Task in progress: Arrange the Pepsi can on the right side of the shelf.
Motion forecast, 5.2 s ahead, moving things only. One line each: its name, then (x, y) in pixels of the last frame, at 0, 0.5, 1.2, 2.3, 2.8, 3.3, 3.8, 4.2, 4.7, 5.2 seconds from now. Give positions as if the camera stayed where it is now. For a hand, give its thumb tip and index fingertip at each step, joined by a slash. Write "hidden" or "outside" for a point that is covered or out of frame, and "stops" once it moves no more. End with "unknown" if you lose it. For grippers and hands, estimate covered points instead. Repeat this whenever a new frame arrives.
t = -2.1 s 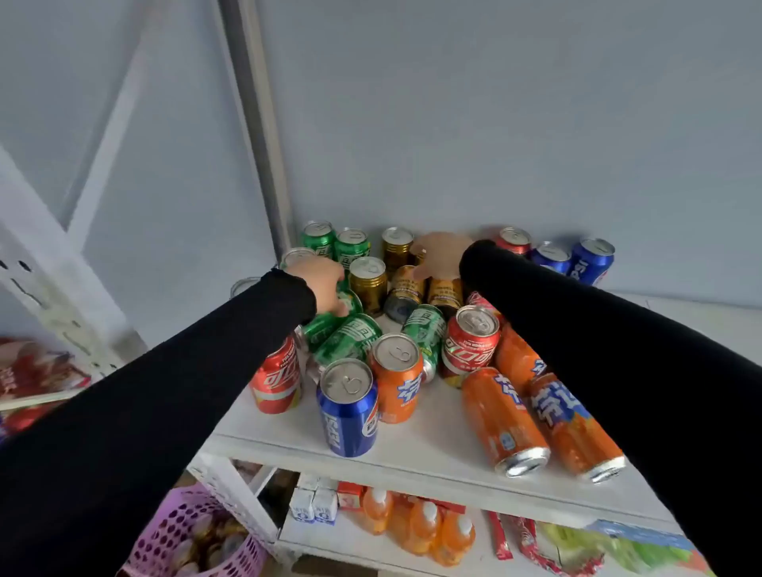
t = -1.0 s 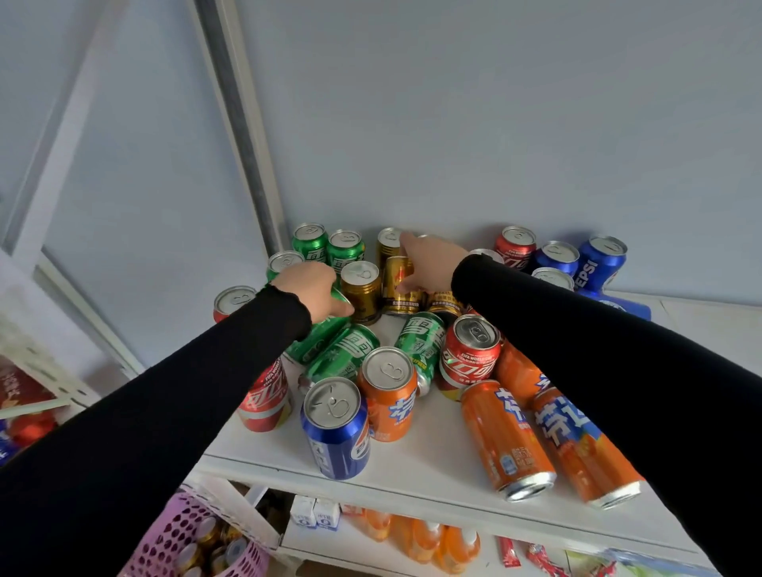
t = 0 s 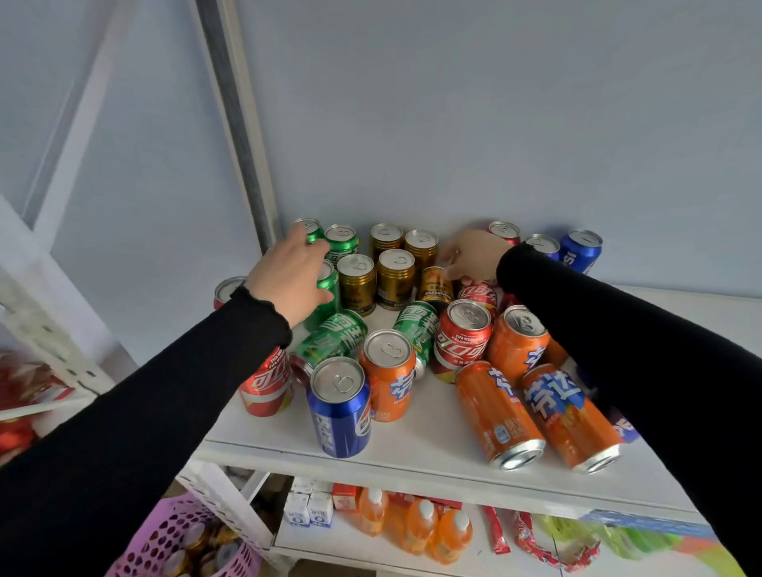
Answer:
green Sprite can: (329, 343) (335, 340) (353, 315) hidden hidden hidden hidden (346, 311) stops
gold drink can: (436, 288) (433, 287) (433, 277) (440, 266) stops
green Sprite can: (414, 331) (414, 331) (414, 331) (414, 331) (404, 344) (407, 304) (410, 308) (406, 300) stops
red Coca-Cola can: (479, 295) (479, 295) (479, 295) (479, 295) (472, 299) (466, 285) stops
left hand: (334, 296)/(326, 253) (364, 333)/(363, 299) (367, 323)/(349, 288) (436, 317)/(424, 290) (423, 322)/(420, 302) (428, 305)/(405, 262) (429, 288)/(412, 242) (511, 353)/(485, 333) (540, 390)/(475, 379) (527, 390)/(482, 387)
right hand: (444, 272)/(448, 263) (421, 286)/(442, 285) (449, 272)/(455, 271) (472, 281)/(487, 274) (466, 304)/(465, 281) (473, 298)/(463, 259) (486, 280)/(487, 275) (544, 258)/(535, 254) (593, 297)/(587, 284) (589, 302)/(583, 294)

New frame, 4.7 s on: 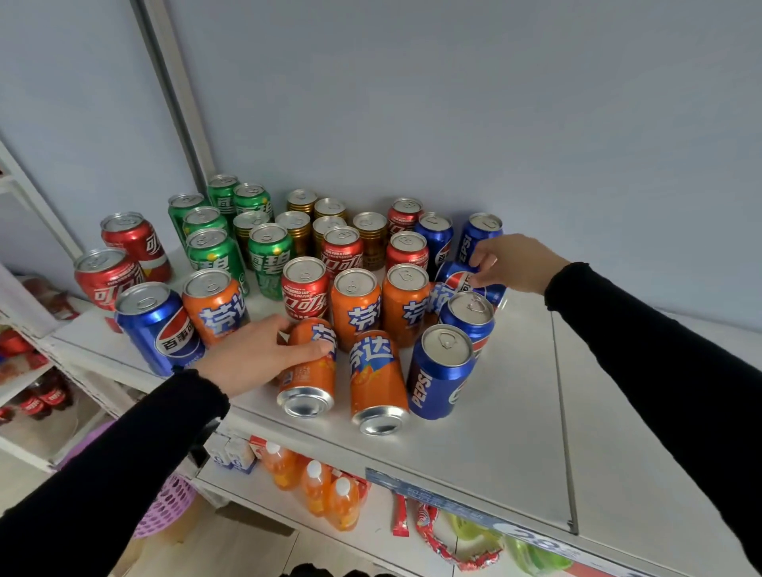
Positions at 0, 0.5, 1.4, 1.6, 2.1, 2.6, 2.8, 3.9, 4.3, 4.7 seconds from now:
orange Fanta can: (308, 366) (308, 365) (296, 332) stops
orange Fanta can: (377, 382) (377, 382) (377, 382) (377, 382) (374, 384) (379, 365) (376, 363) (358, 351) stops
blue Pepsi can: (469, 282) (477, 282) (494, 270) stops
orange Fanta can: (443, 299) (443, 299) (443, 299) (443, 299) (468, 320) (492, 306) (497, 307) (474, 290) stops
blue Pepsi can: (439, 371) (439, 371) (439, 371) (439, 371) (439, 371) (439, 371) (439, 371) (441, 365) (446, 370) (639, 381)
blue Pepsi can: (467, 320) (467, 320) (467, 320) (467, 320) (467, 320) (467, 320) (467, 320) (462, 330) (471, 334) (685, 385)
left hand: (334, 343)/(307, 331) (332, 344)/(312, 340) (310, 369)/(270, 354) (353, 372)/(338, 367) (399, 351)/(369, 371) (401, 373)/(374, 342) (401, 373)/(367, 338) (496, 376)/(426, 331) (490, 378)/(440, 330) (684, 405)/(648, 337)
right hand: (468, 279)/(474, 267) (467, 284)/(477, 279) (507, 279)/(526, 265) (494, 278)/(490, 268) (447, 302)/(445, 305) (494, 310)/(495, 275) (499, 319)/(508, 279) (469, 358)/(467, 312) (471, 364)/(474, 316) (684, 417)/(695, 371)

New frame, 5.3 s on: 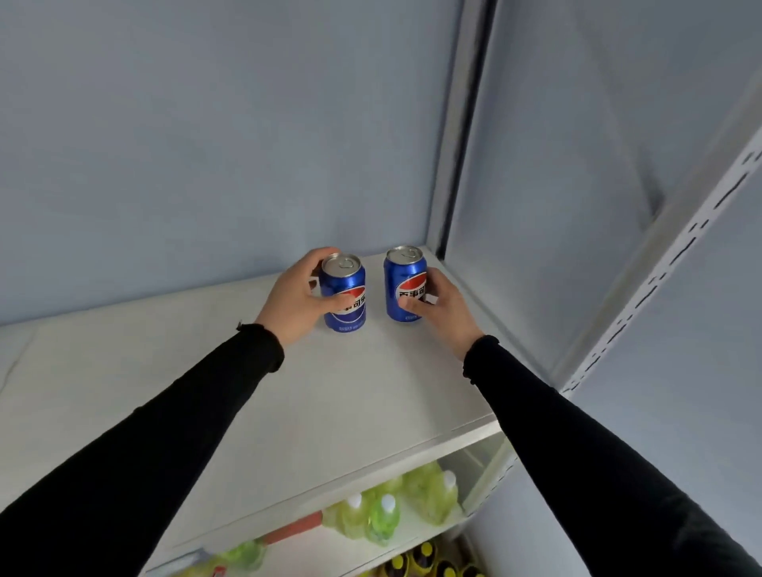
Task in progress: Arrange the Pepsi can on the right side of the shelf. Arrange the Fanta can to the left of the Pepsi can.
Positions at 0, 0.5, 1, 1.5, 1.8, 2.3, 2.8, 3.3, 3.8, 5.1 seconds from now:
orange Fanta can: outside outside outside outside outside outside outside outside outside (303, 257)
blue Pepsi can: (343, 293) (383, 249) (384, 244) stops
blue Pepsi can: (405, 283) (421, 245) stops
orange Fanta can: outside outside outside outside outside outside outside outside outside (340, 248)
left hand: (356, 298)/(342, 258) (389, 252)/(384, 221) (394, 249)/(378, 207) (291, 317)/(281, 283) (101, 423)/(86, 376) outside outside outside outside (311, 269)/(296, 233)
right hand: (399, 301)/(409, 273) (415, 259)/(428, 238) (414, 254)/(432, 228) (333, 311)/(335, 281) (160, 402)/(162, 359) outside outside outside outside (324, 270)/(347, 249)

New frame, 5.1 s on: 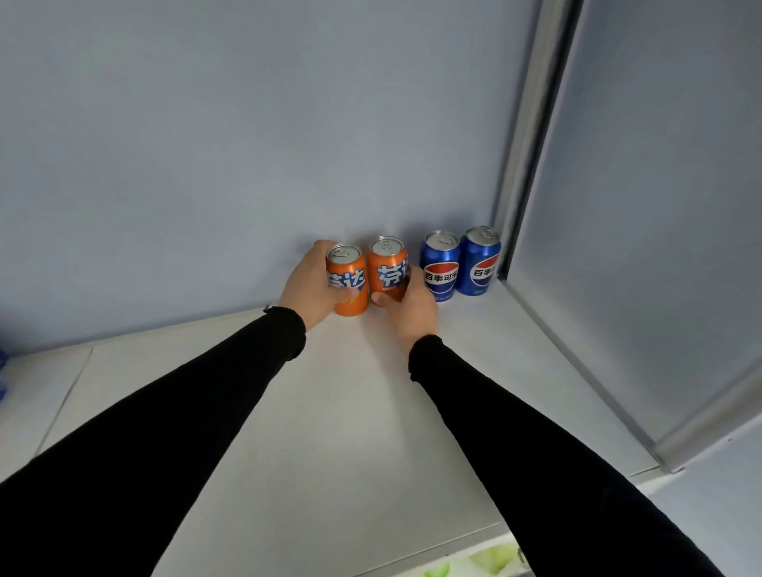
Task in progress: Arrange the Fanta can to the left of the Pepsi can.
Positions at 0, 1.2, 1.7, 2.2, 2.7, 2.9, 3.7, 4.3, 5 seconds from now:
orange Fanta can: outside outside outside outside outside outside (233, 390) (353, 309) (357, 303)
orange Fanta can: outside outside outside outside outside outside (335, 368) (402, 299) (403, 294)
left hand: (357, 296)/(341, 255) (63, 480)/(57, 424) outside outside outside outside (233, 428)/(213, 358) (368, 327)/(347, 278) (341, 348)/(311, 290)
right hand: (371, 295)/(396, 271) (131, 451)/(141, 396) outside outside outside outside (305, 407)/(350, 365) (377, 324)/(414, 288) (391, 330)/(409, 299)

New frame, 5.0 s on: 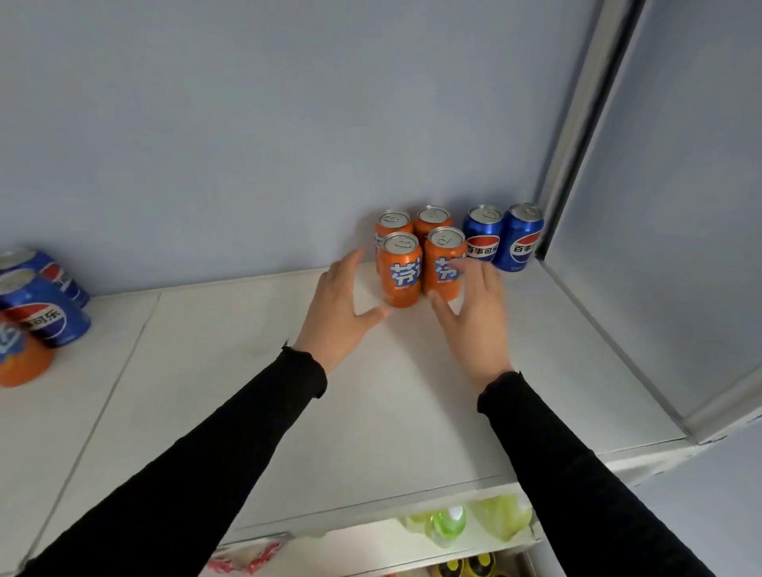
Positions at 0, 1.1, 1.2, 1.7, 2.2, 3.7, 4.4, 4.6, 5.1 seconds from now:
orange Fanta can: (17, 351) (17, 351) (17, 351) (17, 351) (17, 351) (19, 351) (358, 339) (395, 315) (410, 300)
orange Fanta can: outside outside outside outside outside (63, 464) (414, 362) (443, 320) (456, 290)
left hand: (385, 308)/(360, 252) outside outside outside outside (1, 382)/outside (359, 372)/(342, 302) (404, 340)/(381, 273) (426, 319)/(393, 261)
right hand: (433, 294)/(452, 266) outside outside outside outside (53, 492)/(109, 453) (387, 382)/(436, 356) (418, 341)/(462, 315) (434, 315)/(465, 283)

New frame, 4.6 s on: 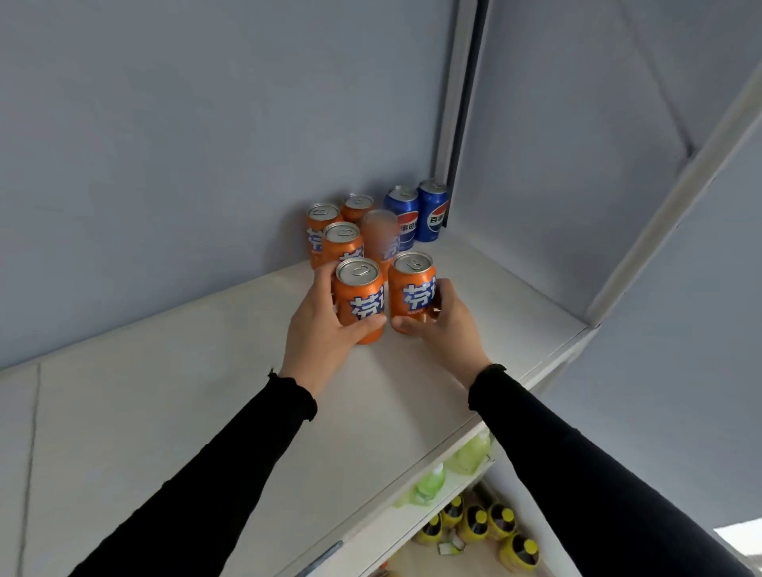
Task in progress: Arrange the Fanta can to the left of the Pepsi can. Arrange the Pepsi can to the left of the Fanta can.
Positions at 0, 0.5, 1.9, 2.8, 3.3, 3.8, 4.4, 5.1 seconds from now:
blue Pepsi can: outside outside outside outside outside (167, 399) (504, 295) (465, 228)
orange Fanta can: (360, 300) (365, 283) (368, 289) stops
orange Fanta can: (412, 289) (407, 264) (404, 277) stops
blue Pepsi can: outside outside outside outside outside (60, 414) (448, 288) (435, 233)
left hand: (384, 316)/(343, 262) (391, 295)/(344, 249) outside outside outside (61, 435)/(61, 361) (462, 298)/(453, 248) (446, 235)/(436, 203)
right hand: (392, 315)/(419, 283) (393, 290)/(408, 256) outside outside outside (138, 443)/(195, 388) (480, 323)/(508, 291) (452, 253)/(466, 231)

